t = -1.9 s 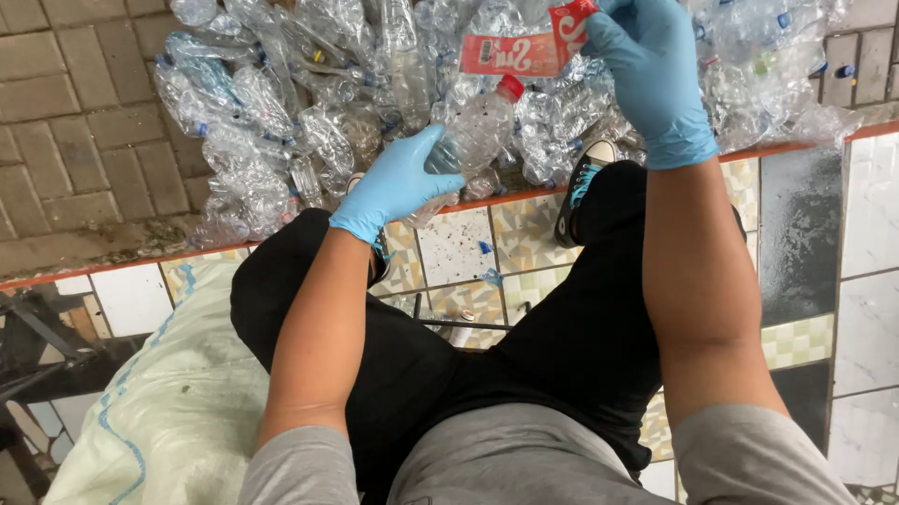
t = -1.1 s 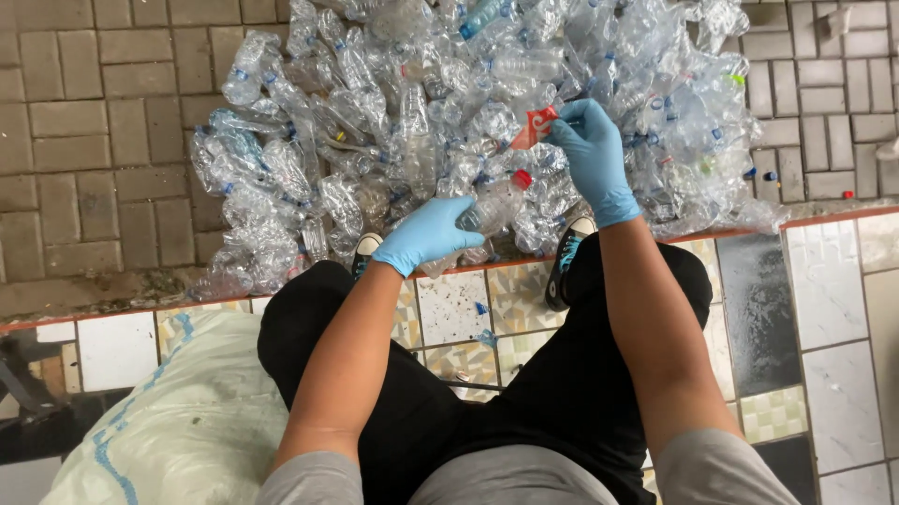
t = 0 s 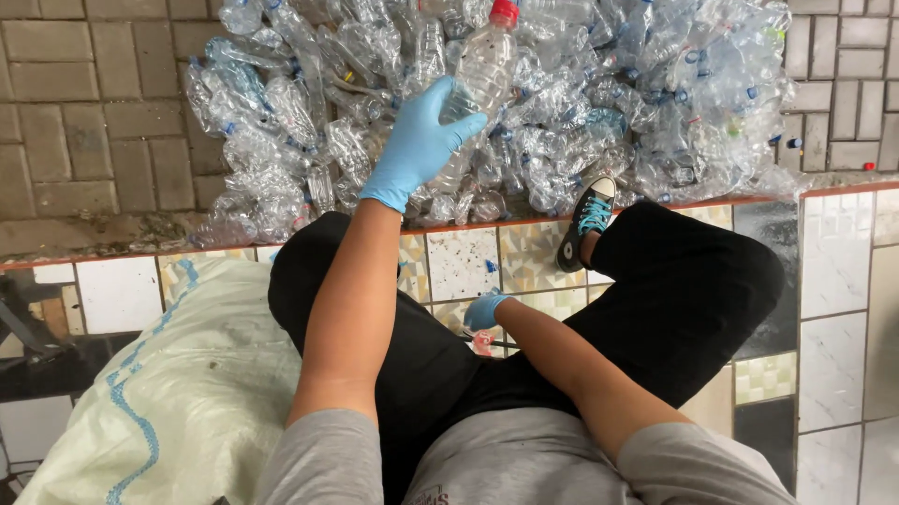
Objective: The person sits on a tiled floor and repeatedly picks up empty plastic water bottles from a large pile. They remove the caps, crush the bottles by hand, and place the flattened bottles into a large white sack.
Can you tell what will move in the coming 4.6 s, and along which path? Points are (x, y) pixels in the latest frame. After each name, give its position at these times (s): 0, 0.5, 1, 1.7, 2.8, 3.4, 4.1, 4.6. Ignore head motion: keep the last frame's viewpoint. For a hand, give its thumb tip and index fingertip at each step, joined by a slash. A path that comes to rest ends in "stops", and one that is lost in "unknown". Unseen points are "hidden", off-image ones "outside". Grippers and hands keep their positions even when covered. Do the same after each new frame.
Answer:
clear bottle with red neck ring: (475, 91) (526, 120) (513, 160) (507, 158) (529, 104) (558, 149) (519, 123) (537, 159)
red bottle cap: (503, 11) (573, 53) (578, 99) (563, 90) (473, 258) (473, 282) stops
left hand: (485, 114)/(450, 74) (507, 153)/(531, 114) (503, 159)/(510, 127) (498, 164)/(486, 125) (523, 125)/(532, 87) (530, 137)/(563, 138) (540, 150)/(523, 132) (541, 216)/(563, 190)
right hand: (469, 327)/(469, 324) (610, 84)/(552, 67) (595, 104)/(580, 78) (576, 96)/(580, 67) (491, 246)/(479, 221) (562, 156)/(551, 111) (507, 92)/(524, 97) (575, 160)/(540, 92)

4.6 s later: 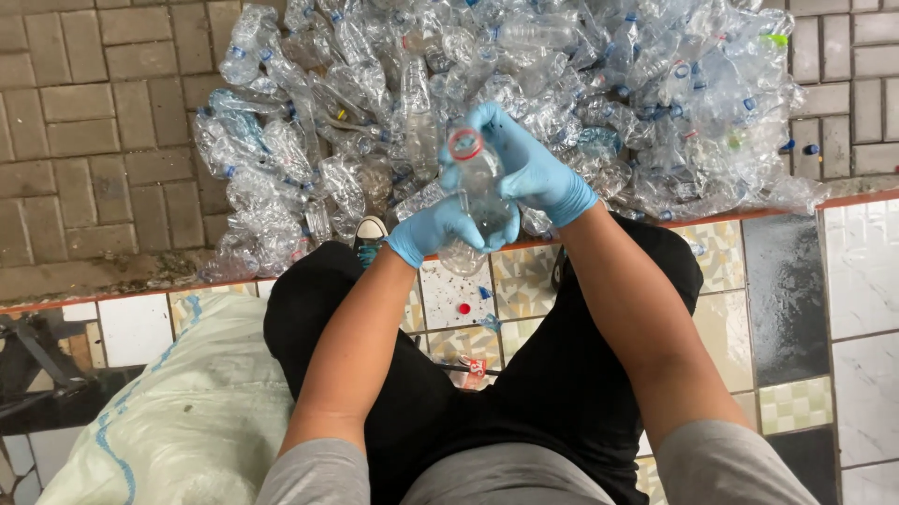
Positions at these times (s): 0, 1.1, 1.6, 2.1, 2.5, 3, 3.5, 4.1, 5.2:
clear bottle with red neck ring: (473, 201) (470, 165) (498, 189) (479, 186) (474, 161) (465, 154) (369, 181) outside outside
left hand: (488, 254)/(511, 226) (499, 174)/(508, 176) (515, 193)/(526, 204) (471, 183)/(498, 215) (493, 178)/(497, 186) (486, 173)/(488, 171) (381, 229)/(358, 186) outside outside
right hand: (496, 205)/(466, 137) (470, 131)/(474, 112) (505, 103)/(491, 131) (498, 165)/(471, 93) (467, 138)/(469, 121) (453, 136)/(457, 123) (362, 134)/(379, 119) outside (190, 497)/(135, 451)

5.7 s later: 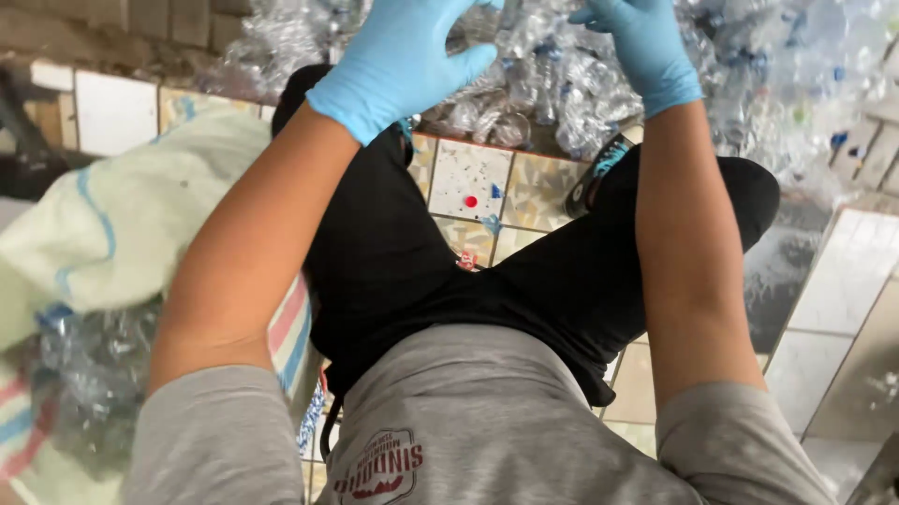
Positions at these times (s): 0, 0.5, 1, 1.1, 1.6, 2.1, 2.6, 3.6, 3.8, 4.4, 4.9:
clear bottle with blue neck ring: hidden hidden hidden hidden (506, 55) (548, 11) (533, 66) (574, 79) (553, 52) (561, 64) (560, 120)
right hand: (584, 3)/outside (533, 101)/(529, 105) (470, 98)/(451, 72) (466, 92)/(449, 63) (489, 89)/(490, 81) (574, 13)/outside (568, 48)/outside outside outside outside outside/(590, 29)

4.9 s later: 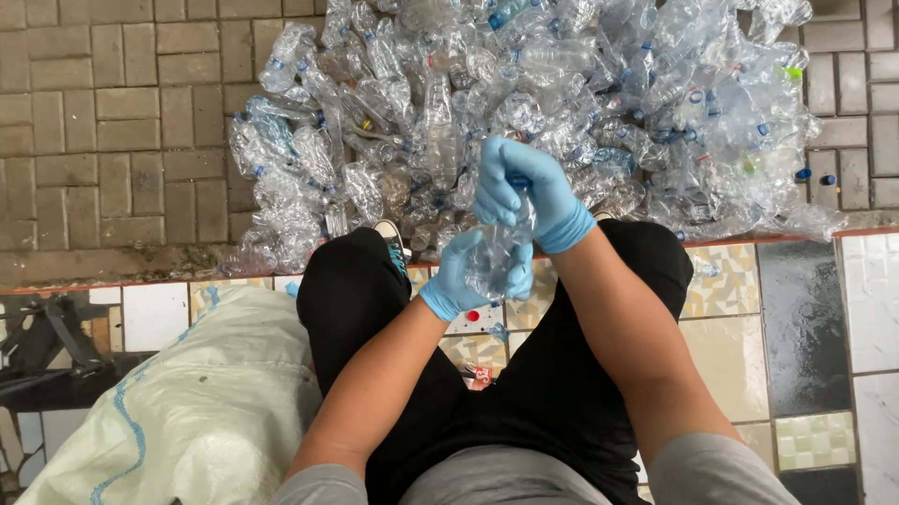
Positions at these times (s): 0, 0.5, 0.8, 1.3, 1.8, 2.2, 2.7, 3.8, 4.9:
clear bottle with blue neck ring: (503, 238) (502, 196) (478, 193) (493, 231) (492, 211) (475, 192) (467, 185) (492, 178) (496, 195)
left hand: (477, 232)/(523, 245) (518, 221)/(507, 183) (488, 210)/(485, 212) (499, 239)/(514, 269) (460, 192)/(501, 227) (458, 186)/(484, 173) (467, 186)/(475, 200) (502, 189)/(508, 180) (503, 215)/(514, 214)
right hand: (511, 143)/(499, 173) (489, 123)/(495, 152) (467, 137)/(473, 162) (523, 136)/(463, 163) (484, 122)/(476, 154) (463, 123)/(462, 153) (465, 128)/(472, 153) (504, 103)/(474, 123) (496, 120)/(500, 149)

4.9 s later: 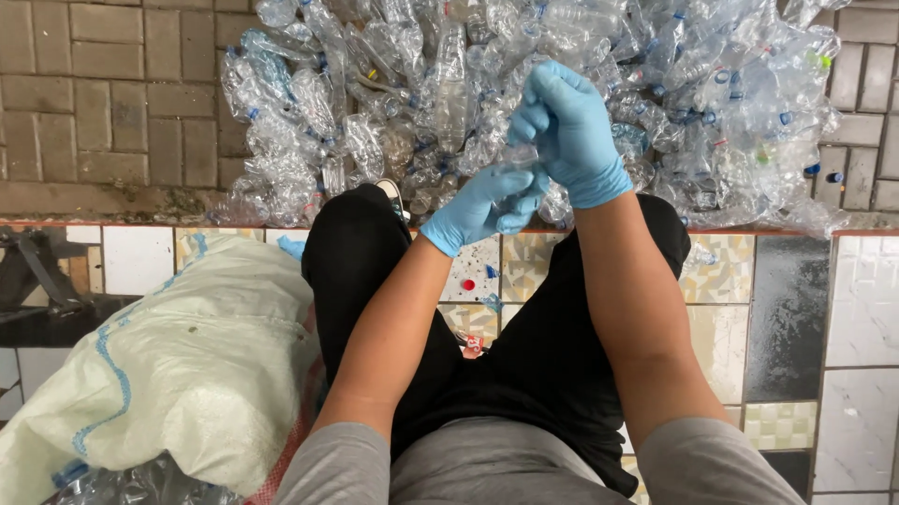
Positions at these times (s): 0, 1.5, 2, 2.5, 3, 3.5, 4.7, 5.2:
clear bottle with blue neck ring: (523, 157) (136, 434) outside hidden hidden hidden hidden hidden
crinkled clear bottle with blue neck ring: hidden hidden hidden hidden hidden hidden (553, 79) (505, 180)
left hand: (527, 181)/(538, 181) (217, 400)/(154, 407) outside outside/(33, 477) (526, 120)/(533, 75) (468, 67)/(444, 26) (456, 131)/(438, 116) (498, 174)/(483, 154)
right hand: (535, 73)/(535, 106) (125, 502)/(103, 424) outside (373, 304)/(330, 279) (494, 254)/(496, 247) (504, 260)/(506, 263) (549, 81)/(559, 88) (506, 192)/(518, 191)

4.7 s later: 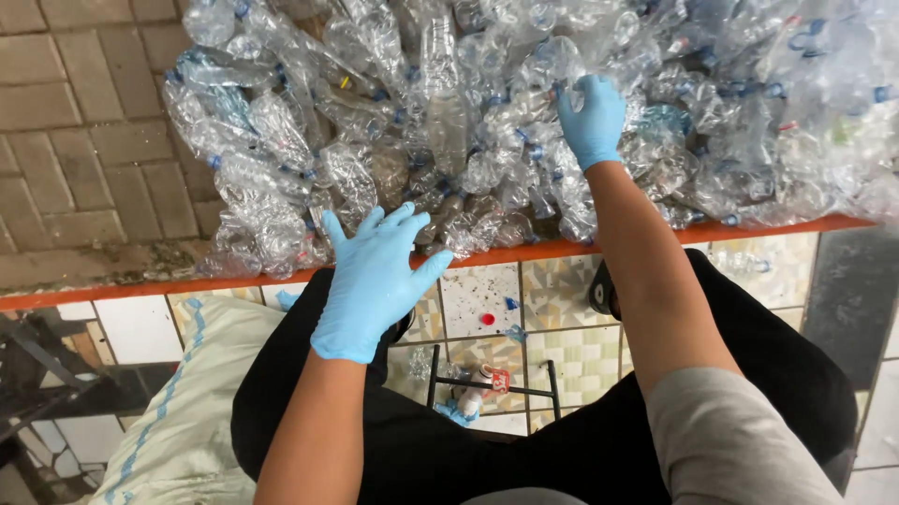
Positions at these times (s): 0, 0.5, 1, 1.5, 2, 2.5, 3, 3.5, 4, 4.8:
crinkled clear bottle with blue neck ring: (569, 81) (517, 226) (476, 399) (529, 420) (539, 450) (543, 439) (541, 421) (519, 389) (500, 363) (528, 464)
left hand: (452, 249)/(428, 212) (512, 288)/(489, 245) (484, 373)/(514, 370) (497, 475)/(559, 431) (494, 456)/(556, 449) (504, 462)/(557, 432) (537, 448)/(558, 412) (534, 395)/(522, 384) (533, 404)/(499, 373) (514, 435)/(538, 456)
right hand: (563, 83)/(578, 92) (519, 242)/(533, 236) (474, 418)/(482, 403) (607, 382)/(534, 353) (598, 437)/(566, 427) (604, 422)/(576, 412) (571, 390)/(554, 394) (517, 365)/(518, 374) (492, 324)/(500, 327) (539, 493)/(500, 454)

